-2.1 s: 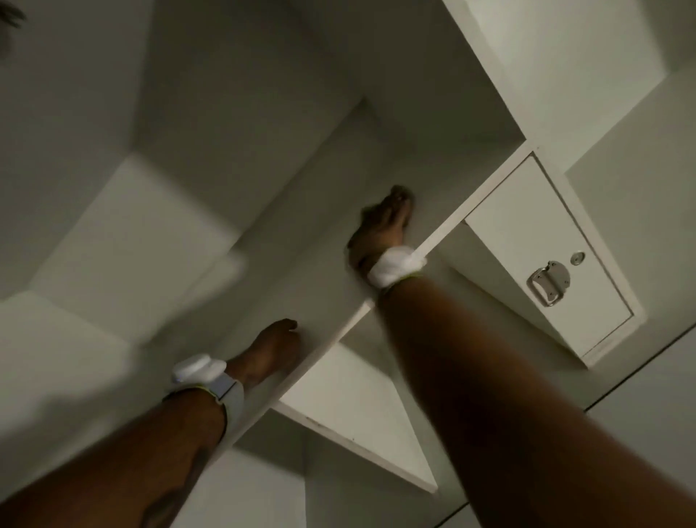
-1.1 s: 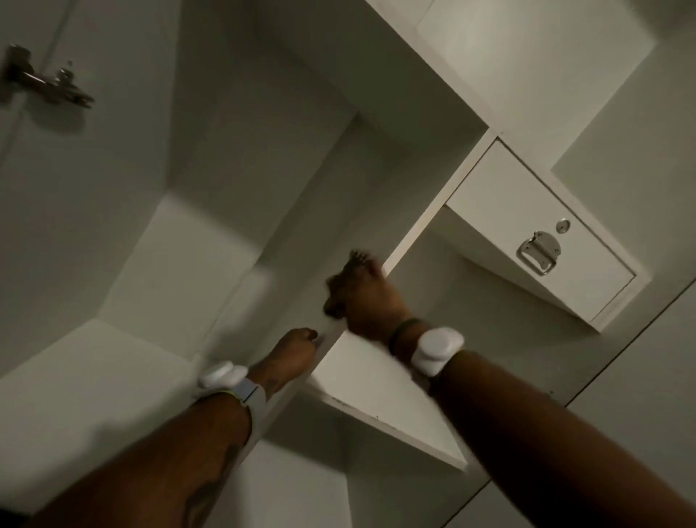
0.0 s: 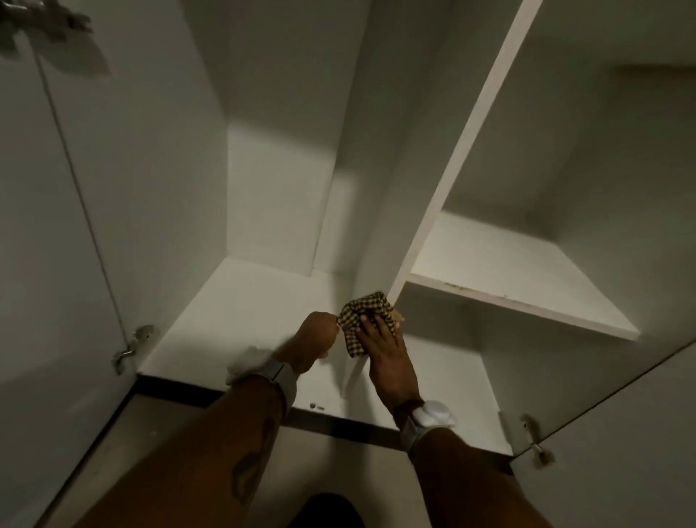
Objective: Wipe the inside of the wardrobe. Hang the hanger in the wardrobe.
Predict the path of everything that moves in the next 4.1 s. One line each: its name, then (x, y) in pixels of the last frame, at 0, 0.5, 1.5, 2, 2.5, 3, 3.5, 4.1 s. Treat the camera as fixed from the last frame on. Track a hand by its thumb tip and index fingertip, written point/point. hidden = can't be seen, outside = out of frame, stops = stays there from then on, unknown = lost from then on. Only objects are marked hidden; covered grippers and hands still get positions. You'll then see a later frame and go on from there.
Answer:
checkered cloth: (368, 319) (310, 401) (305, 389) (306, 410) outside hidden hidden hidden
left hand: (333, 326)/(341, 330) (259, 424)/(255, 427) outside/(231, 481) outside/(232, 519) (243, 515)/outside unknown
right hand: (380, 352)/(358, 327) (302, 409)/(298, 400) (298, 414)/(295, 388) (301, 426)/(302, 413) outside unknown

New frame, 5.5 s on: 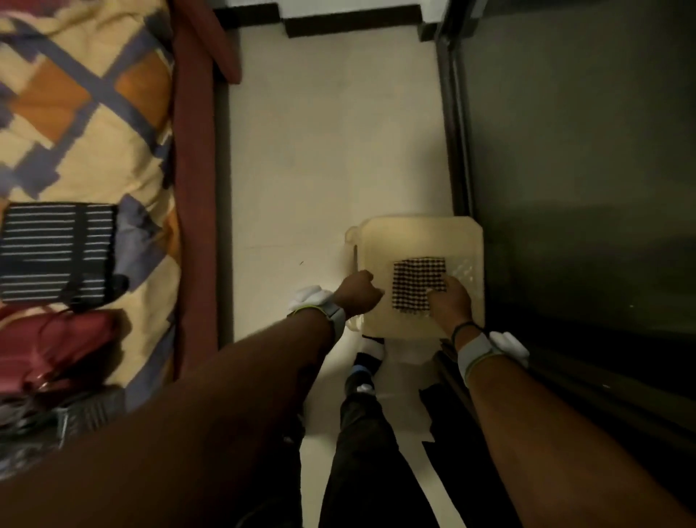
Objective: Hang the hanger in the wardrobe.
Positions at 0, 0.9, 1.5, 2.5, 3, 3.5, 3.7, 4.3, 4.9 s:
left hand: (385, 289)/(368, 277) outside outside outside outside outside outside outside outside
right hand: (432, 289)/(438, 276) (41, 478)/(48, 469) outside outside outside outside outside outside outside

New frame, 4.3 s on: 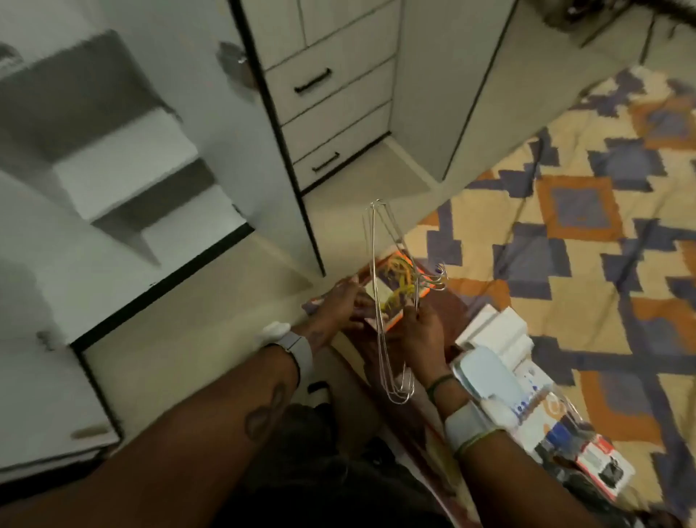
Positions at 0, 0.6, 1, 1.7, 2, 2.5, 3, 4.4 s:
bunch of wire hangers: (396, 296) (86, 242) outside outside outside outside outside hidden
left hand: (358, 280)/(371, 295) (26, 237)/(47, 236) outside outside outside outside outside unknown
right hand: (407, 300)/(400, 308) (63, 239)/(63, 250) outside outside outside outside outside unknown

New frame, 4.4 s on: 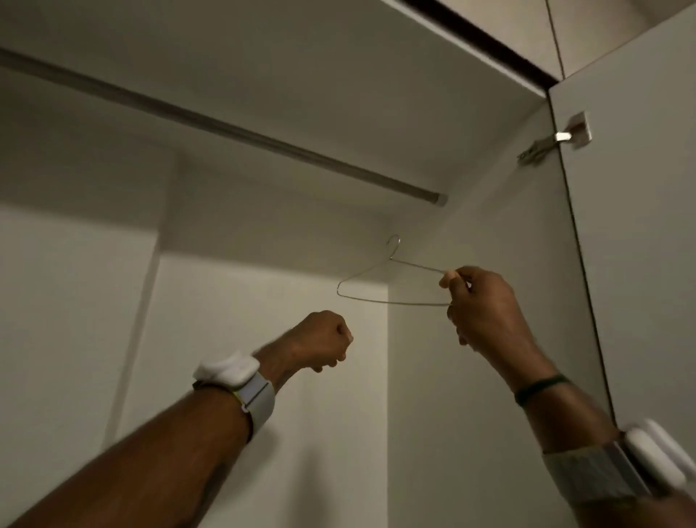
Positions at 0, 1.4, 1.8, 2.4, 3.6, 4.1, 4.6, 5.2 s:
wire hanger: (397, 283) (438, 217) stops
wire hanger: hidden hidden hidden hidden outside outside (366, 329) (356, 180)
left hand: (343, 338)/(350, 346) (383, 315)/(379, 326) outside outside outside outside (315, 356)/(309, 349) (312, 261)/(313, 271)
right hand: (452, 271)/(442, 283) (431, 257)/(454, 246) outside outside outside outside (415, 317)/(411, 328) (388, 154)/(389, 170)

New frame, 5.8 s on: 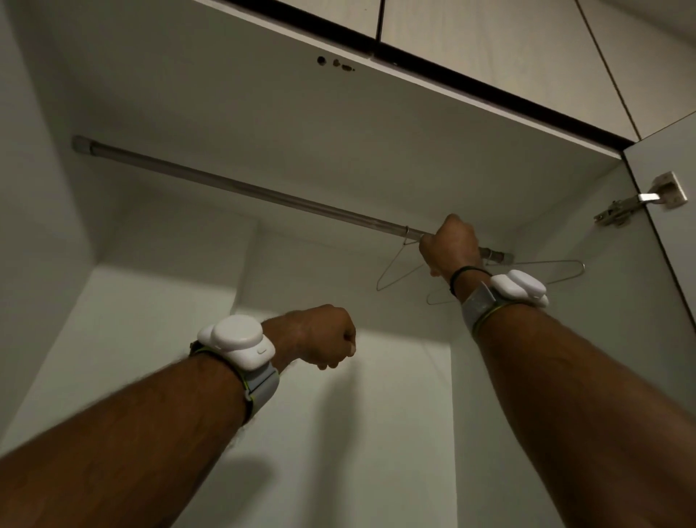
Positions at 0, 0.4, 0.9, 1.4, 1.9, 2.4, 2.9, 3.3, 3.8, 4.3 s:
wire hanger with blue tip: hidden hidden hidden outside outside (267, 456) (287, 235) (279, 217) (282, 228) hidden
left hand: (349, 344)/(347, 354) (315, 454)/(314, 465) outside outside outside (228, 498)/(222, 514) (254, 341)/(259, 348) (238, 315)/(244, 323) (230, 358)/(236, 365) outside
right hand: (430, 237)/(439, 235) (371, 421)/(408, 377) outside outside outside (300, 441)/(293, 444) (333, 212)/(324, 232) (314, 187)/(307, 202) (297, 210)/(333, 191) outside

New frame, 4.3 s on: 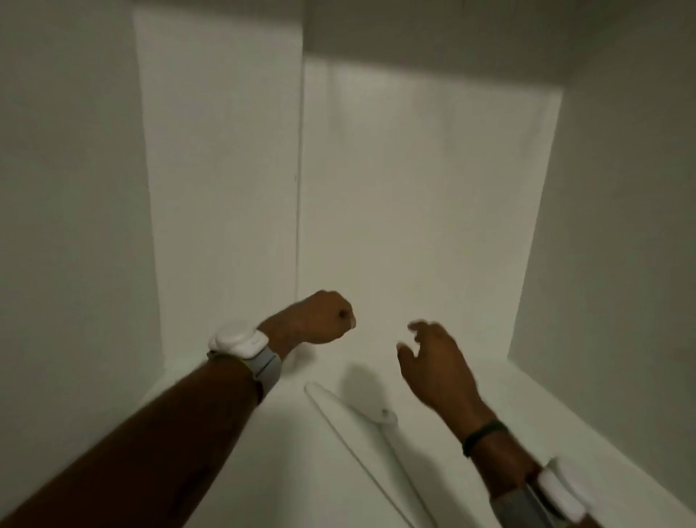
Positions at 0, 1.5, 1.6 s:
wire hanger with blue tip: (373, 449) (347, 394) (328, 349)
left hand: (350, 320)/(351, 325) (313, 416)/(320, 409) (296, 375)/(299, 365)
right hand: (400, 342)/(410, 324) (405, 409)/(398, 411) (385, 353)/(378, 356)

